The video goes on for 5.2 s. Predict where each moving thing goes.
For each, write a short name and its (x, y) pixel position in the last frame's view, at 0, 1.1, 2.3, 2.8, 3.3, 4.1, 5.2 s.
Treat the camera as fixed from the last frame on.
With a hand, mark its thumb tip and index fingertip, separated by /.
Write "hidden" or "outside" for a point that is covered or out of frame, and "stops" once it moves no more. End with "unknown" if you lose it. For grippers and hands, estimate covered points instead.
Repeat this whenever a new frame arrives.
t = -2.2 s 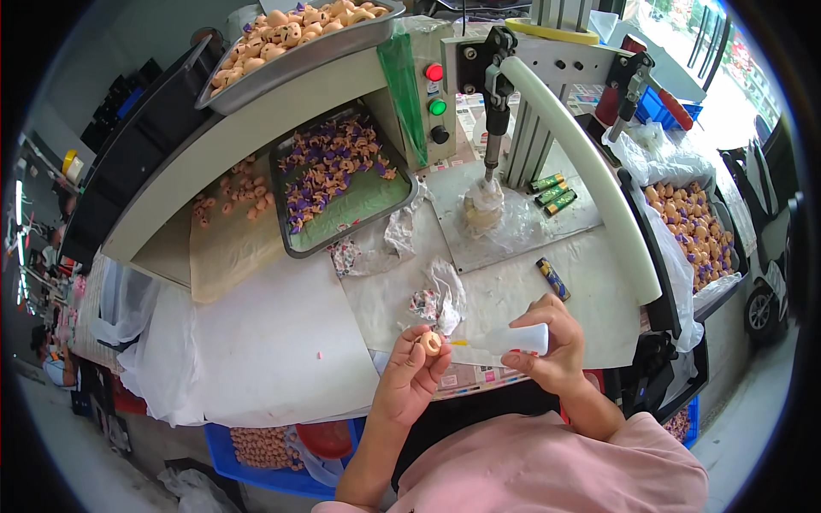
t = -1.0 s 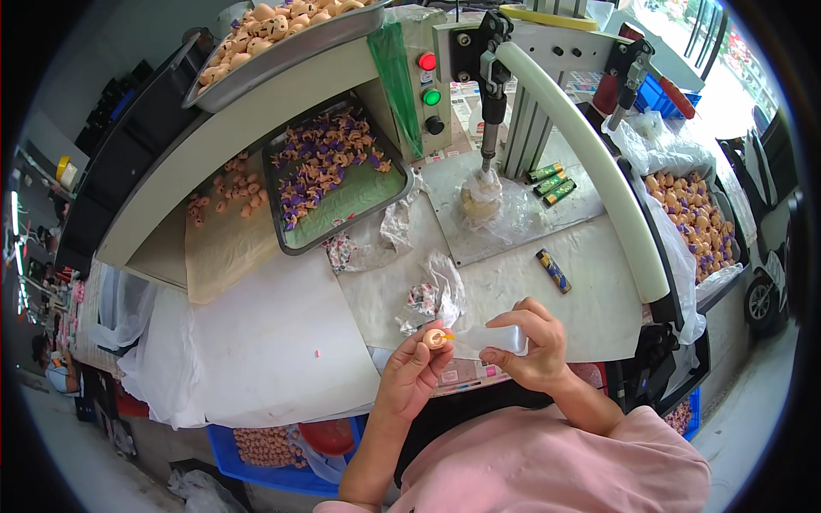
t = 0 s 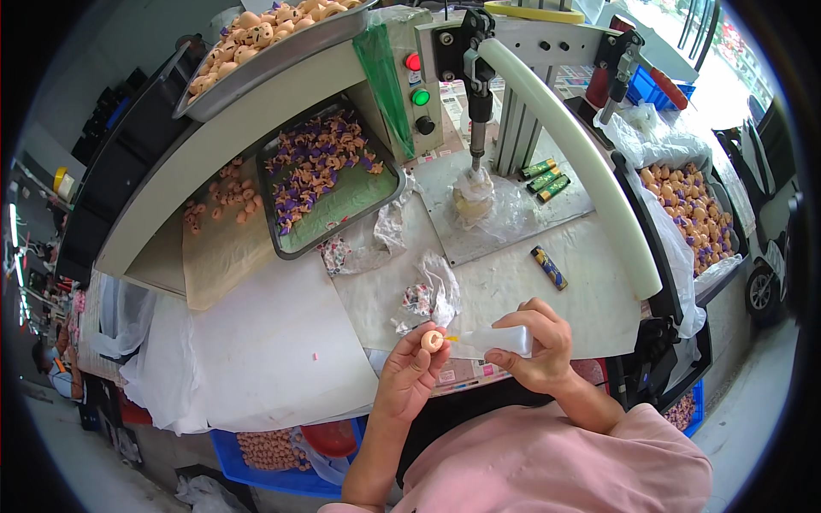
white glue bottle with yellow nozzle: (498, 340) (502, 330) (471, 291) stops
long white press lever: (586, 156) (586, 156) (586, 156) (586, 156) (586, 156) (514, 3) outside
peach doll head: (432, 341) (429, 345) (330, 392) (371, 364) (408, 368) (418, 356) (456, 309)
small purple and peach doll part: hidden hidden hidden (372, 351) (413, 360) (423, 339) (442, 297)
peach doll head with purple part: hidden hidden hidden hidden hidden (470, 218) (526, 240)
left hand: (423, 353)/(430, 325) (423, 360)/(426, 328) (318, 403)/(325, 375) (362, 375)/(368, 348) (403, 376)/(409, 354) (406, 363)/(412, 346) (449, 317)/(450, 298)
right hand: (483, 357)/(500, 328) (488, 346)/(505, 320) (357, 174)/(355, 170) (379, 355)/(367, 339) (424, 366)/(408, 352) outside (534, 267)/(546, 234)

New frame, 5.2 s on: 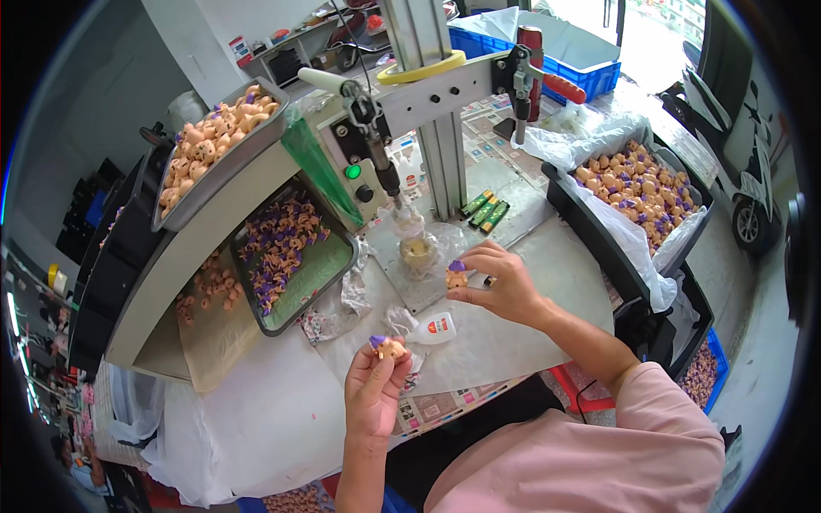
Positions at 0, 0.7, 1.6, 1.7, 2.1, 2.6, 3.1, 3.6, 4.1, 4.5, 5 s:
long white press lever: (326, 81) (326, 81) (488, 215) (486, 234) (471, 224) stops
peach doll head: (391, 349) (433, 244) hidden hidden hidden hidden hidden hidden hidden hidden hidden
small purple and peach doll part: (377, 341) (425, 243) hidden hidden hidden hidden hidden hidden hidden hidden hidden
peach doll head with purple part: (457, 274) (481, 304) (485, 351) (486, 357) (499, 369) (488, 409) (497, 427) (489, 441) (483, 443) (465, 439) (450, 432)
left hand: (385, 356)/(386, 341) (434, 253)/(422, 248) (617, 201)/(568, 162) (589, 226)/(558, 199) (530, 360)/(511, 337) (513, 406)/(523, 389) (537, 438)/(533, 409) (525, 462)/(519, 434) (523, 469)/(507, 443) (497, 462)/(485, 439) (452, 449)/(457, 427)
right hand: (452, 299)/(459, 268) (496, 316)/(497, 289) (522, 358)/(509, 342) (524, 362)/(511, 345) (540, 378)/(543, 349) (550, 407)/(539, 399) (556, 425)/(547, 434) (532, 447)/(528, 449) (526, 455)/(518, 452) (496, 450)/(491, 446) (478, 427)/(465, 443)

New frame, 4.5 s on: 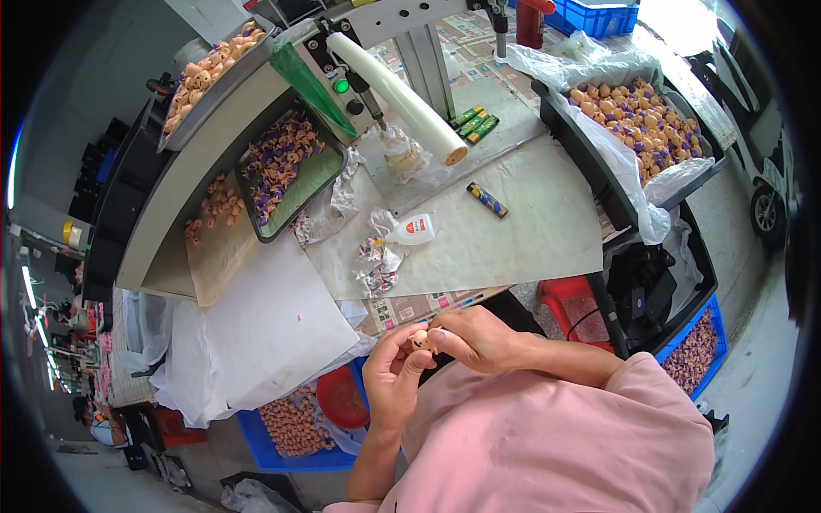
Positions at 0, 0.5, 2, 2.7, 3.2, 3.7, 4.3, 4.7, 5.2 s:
white glue bottle with yellow nozzle: (412, 230) (412, 230) (423, 269) (421, 274) (426, 272) (422, 241) (400, 242) stops
long white press lever: (398, 95) (398, 95) (398, 95) (398, 95) (398, 95) (398, 95) (398, 95) (398, 95) (344, 72)
peach doll head with purple part: (422, 339) (394, 320) (340, 271) (340, 271) (340, 271) (332, 271) (337, 264) (344, 254) (354, 243)
left hand: (430, 351)/(423, 325) (384, 328)/(398, 310) (333, 278)/(338, 265) (335, 277)/(340, 265) (333, 278)/(338, 268) (317, 279)/(336, 270) (322, 275)/(344, 255) (333, 268)/(351, 244) (346, 257)/(358, 237)
right hand: (431, 338)/(434, 339) (406, 302)/(403, 328) (357, 260)/(366, 237) (353, 264)/(361, 238) (351, 259)/(358, 231) (366, 233)/(377, 218) (356, 236)/(354, 215) (371, 217)/(365, 198) (318, 125)/(313, 70)

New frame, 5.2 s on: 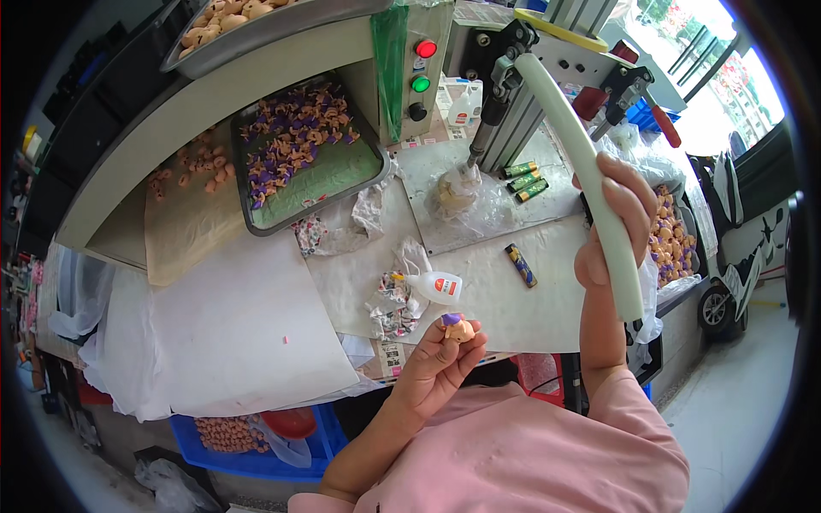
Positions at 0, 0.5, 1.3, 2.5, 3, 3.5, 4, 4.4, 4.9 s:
white glue bottle with yellow nozzle: (437, 286) (437, 286) (437, 286) (437, 286) (437, 286) (437, 286) (444, 289) (463, 278) (468, 310)
long white press lever: (591, 173) outside outside outside (607, 182) (591, 175) stops
peach doll head: hidden (477, 193) (595, 207) hidden hidden hidden hidden hidden hidden
peach doll head with purple part: (458, 328) (462, 332) (454, 236) (484, 194) hidden hidden hidden hidden hidden
peach doll head: hidden hidden hidden hidden hidden hidden hidden (200, 202) (359, 305)
left hand: (449, 344)/(460, 320) (459, 350)/(460, 322) (455, 246)/(452, 230) (482, 204)/(474, 183) (454, 222)/(452, 190) (225, 225)/(209, 207) (217, 170)/(209, 157) (195, 193)/(197, 190) (342, 308)/(364, 295)
right hand: (582, 249)/(609, 176) outside (585, 205)/(590, 189) outside (616, 221)/(634, 162) (457, 295)/(458, 264) (435, 307)/(442, 278) (462, 292)/(470, 269) (461, 324)/(473, 289)

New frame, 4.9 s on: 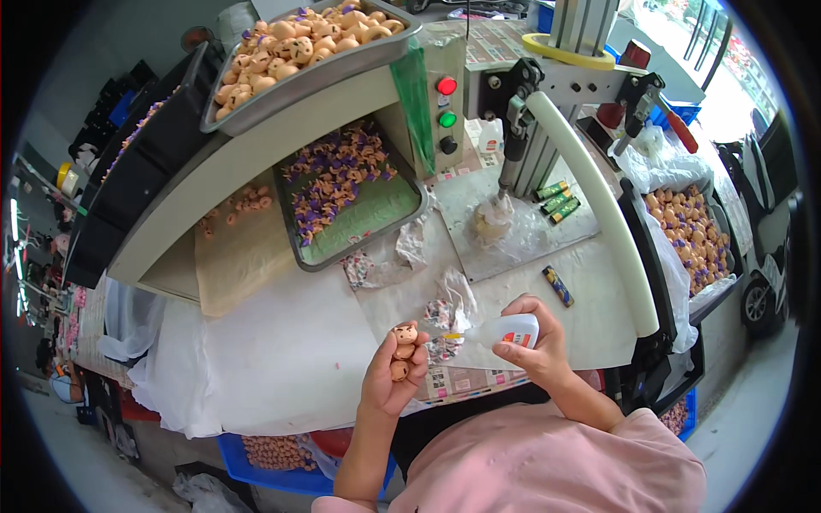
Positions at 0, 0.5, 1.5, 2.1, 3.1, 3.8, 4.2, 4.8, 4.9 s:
white glue bottle with yellow nozzle: (508, 332) (522, 344) (508, 348) (512, 350) (508, 357) (512, 354) (507, 350) (481, 318) (470, 319)
peach doll head: (405, 333) (440, 341) (447, 338) (445, 340) (446, 340) (445, 340) (445, 341) (422, 343) (408, 346)
peach doll head: (399, 369) (428, 377) (432, 377) (431, 378) (431, 375) (430, 374) (430, 376) (411, 376) (398, 380)
left hand: (390, 337)/(409, 324) (434, 353)/(436, 329) (437, 349)/(439, 327) (439, 352)/(440, 331) (437, 351)/(435, 330) (435, 351)/(436, 331) (434, 350)/(436, 332) (406, 348)/(422, 334) (393, 351)/(406, 334)
right hand: (493, 349)/(504, 318) (504, 355)/(521, 322) (490, 356)/(505, 326) (494, 355)/(506, 329) (490, 360)/(503, 333) (497, 353)/(505, 330) (493, 348)/(501, 325) (470, 322)/(482, 304) (463, 323)/(471, 303)

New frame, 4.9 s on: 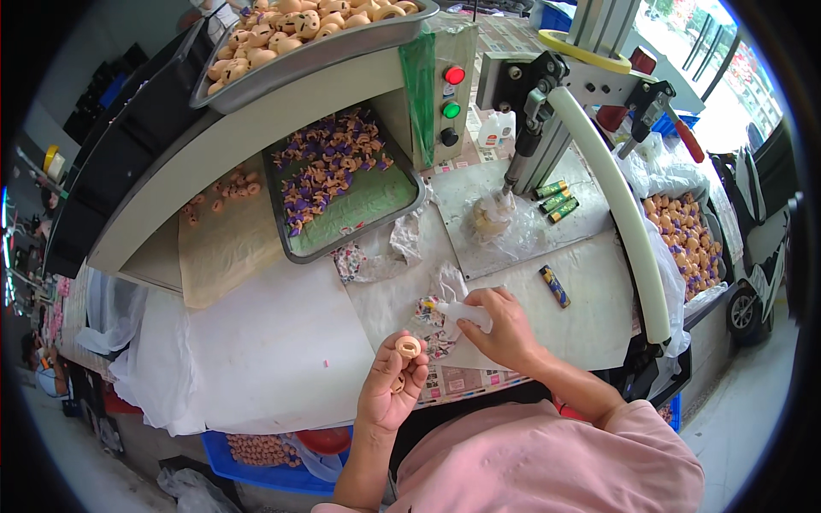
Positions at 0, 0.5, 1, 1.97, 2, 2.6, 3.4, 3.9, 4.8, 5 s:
long white press lever: (627, 205) (627, 205) (627, 205) (627, 205) (627, 205) (673, 61) (497, 19) stops
peach doll head with purple part: hidden hidden hidden hidden hidden hidden (506, 216) (548, 263) (589, 286) (592, 293)
peach doll head: (408, 346) (372, 375) (340, 372) (434, 359) (434, 359) (431, 350) (432, 359) (470, 330) (518, 246) (527, 224)
peach doll head: (396, 383) (366, 413) (336, 409) (406, 364) (406, 364) (410, 360) hidden hidden hidden hidden
small purple and peach doll part: hidden hidden (334, 239) (444, 355) (444, 355) (438, 339) (434, 347) (465, 317) (511, 235) (520, 219)
left hand: (392, 353)/(405, 333) (360, 386)/(366, 362) (326, 382)/(334, 360) (430, 364)/(428, 352) (432, 363)/(428, 350) (422, 354)/(423, 345) (422, 362)/(424, 352) (465, 333)/(463, 316) (516, 248)/(513, 238) (527, 226)/(520, 222)
right hand: (464, 323)/(474, 301) (319, 209)/(298, 198) (332, 252)/(322, 242) (454, 357)/(440, 348) (455, 356)/(440, 347) (634, 99)/(636, 70) (505, 229)/(511, 209) (547, 272)/(551, 253) (598, 295)/(584, 290) (600, 301)/(587, 295)

